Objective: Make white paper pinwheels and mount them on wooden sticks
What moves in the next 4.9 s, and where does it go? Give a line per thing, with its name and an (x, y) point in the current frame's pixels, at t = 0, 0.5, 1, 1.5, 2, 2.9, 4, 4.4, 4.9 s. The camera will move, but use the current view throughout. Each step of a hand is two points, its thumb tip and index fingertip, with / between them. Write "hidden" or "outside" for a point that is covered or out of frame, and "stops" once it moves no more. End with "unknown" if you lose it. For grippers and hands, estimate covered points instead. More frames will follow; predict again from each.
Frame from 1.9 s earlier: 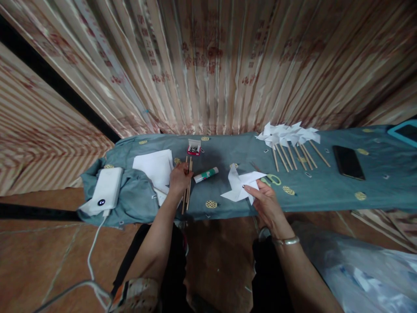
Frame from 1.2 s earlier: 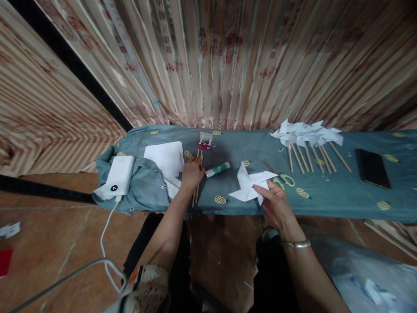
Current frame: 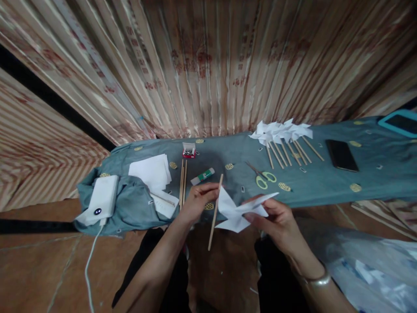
white paper pinwheel: (240, 211) (239, 218) (241, 213) (242, 211) (246, 202) (237, 191) stops
wooden stick: (216, 212) (227, 227) (223, 226) (224, 226) (224, 224) (216, 222) stops
left hand: (224, 192)/(226, 189) (247, 213)/(246, 213) (242, 213)/(237, 214) (245, 215)/(234, 214) (243, 209)/(237, 215) (236, 205)/(234, 206) (236, 205)/(236, 205) (238, 202)/(236, 203) (235, 208)/(236, 207)
right hand: (243, 217)/(242, 211) (256, 226)/(251, 214) (255, 221)/(249, 206) (258, 221)/(253, 205) (251, 205)/(251, 199) (239, 191)/(239, 188) (240, 192)/(237, 193) stops

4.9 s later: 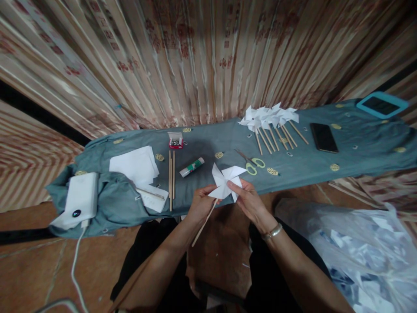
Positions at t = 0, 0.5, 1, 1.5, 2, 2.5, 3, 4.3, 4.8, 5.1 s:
white paper pinwheel: (227, 181) (228, 180) (221, 183) (215, 183) (212, 183) (213, 182) (214, 183) (224, 169) (226, 164) (226, 163)
wooden stick: (209, 214) (215, 206) (212, 216) (210, 217) (208, 216) (210, 216) (210, 219) (218, 199) (222, 193) (223, 193)
left hand: (225, 197)/(225, 195) (226, 196)/(225, 198) (221, 203)/(222, 210) (218, 201)/(219, 206) (216, 202)/(218, 202) (217, 201)/(219, 202) (218, 202)/(219, 205) (227, 186)/(223, 189) (228, 184)/(225, 180) (230, 185)/(226, 178)
right hand: (227, 182)/(224, 182) (228, 181)/(226, 180) (222, 186)/(219, 182) (214, 186)/(216, 186) (211, 185)/(212, 186) (212, 184)/(213, 183) (213, 185)/(215, 186) (237, 171)/(237, 171) (237, 175)/(237, 176) (233, 178)/(232, 180)

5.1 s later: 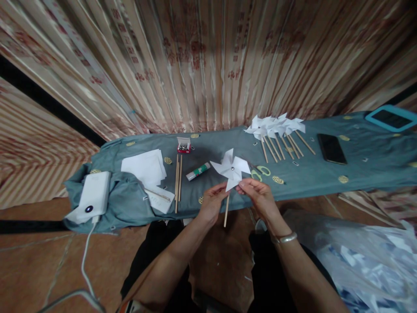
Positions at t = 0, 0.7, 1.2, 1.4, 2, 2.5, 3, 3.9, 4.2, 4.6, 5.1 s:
white paper pinwheel: (233, 169) (225, 161) (230, 155) (242, 163) (255, 175) (248, 168) (242, 166) (235, 162) (233, 160) stops
wooden stick: (228, 197) (226, 193) (230, 188) (234, 198) (239, 205) (237, 197) (235, 196) (230, 192) (228, 190) stops
left hand: (235, 190)/(232, 183) (230, 181)/(227, 180) (235, 188)/(232, 184) (241, 197)/(236, 192) (246, 205)/(242, 201) (242, 198)/(238, 193) (240, 196)/(236, 192) (235, 191)/(231, 187) (233, 189)/(229, 185) stops
right hand: (239, 183)/(237, 185) (227, 208)/(226, 209) (235, 203)/(234, 205) (264, 179)/(254, 175) (270, 172)/(267, 162) (262, 167)/(260, 161) (254, 169)/(254, 161) (252, 165)/(253, 167) (251, 168)/(250, 169) (248, 171)/(245, 172) (243, 174)/(240, 175)

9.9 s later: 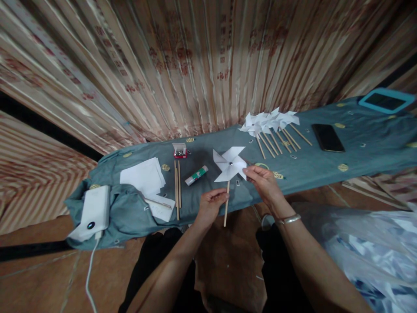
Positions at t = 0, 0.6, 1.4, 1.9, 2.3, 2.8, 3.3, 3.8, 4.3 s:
white paper pinwheel: (231, 163) (230, 162) (231, 162) (232, 162) (232, 163) (238, 165) (246, 165) (250, 163) (247, 159)
wooden stick: (227, 195) (227, 193) (229, 193) (229, 193) (229, 195) (233, 198) (240, 197) (243, 194) (240, 188)
left hand: (233, 195)/(228, 191) (232, 193)/(228, 189) (234, 193)/(230, 189) (234, 193)/(230, 189) (234, 195)/(230, 190) (238, 198)/(234, 193) (244, 197)/(241, 193) (248, 194)/(245, 191) (245, 188)/(242, 185)
right hand: (242, 170)/(244, 173) (236, 174)/(242, 181) (233, 179)/(235, 183) (230, 179)/(232, 187) (252, 165)/(252, 179) (260, 162)/(257, 164) (264, 160)/(262, 162) (266, 157)/(263, 159) (261, 151)/(258, 154)

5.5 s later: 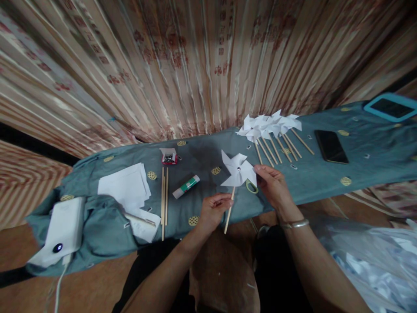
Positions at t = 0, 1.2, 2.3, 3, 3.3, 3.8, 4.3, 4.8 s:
white paper pinwheel: (238, 169) (232, 165) (231, 165) (213, 154) (211, 152) (245, 121) (243, 127) (238, 130)
wooden stick: (232, 201) (227, 199) (227, 197) (216, 187) (216, 186) (249, 152) (253, 150) (248, 151)
left hand: (237, 201)/(233, 197) (234, 199)/(230, 194) (232, 199)/(230, 194) (219, 185)/(217, 181) (218, 183)/(216, 180) (220, 190)/(218, 186) (220, 194)/(220, 190) (219, 194)/(221, 189)
right hand: (255, 168)/(255, 170) (243, 177)/(242, 179) (232, 181)/(233, 185) (216, 201)/(219, 203) (211, 204)/(214, 207) (247, 167)/(249, 172) (254, 162)/(256, 163) (250, 160)/(253, 163)

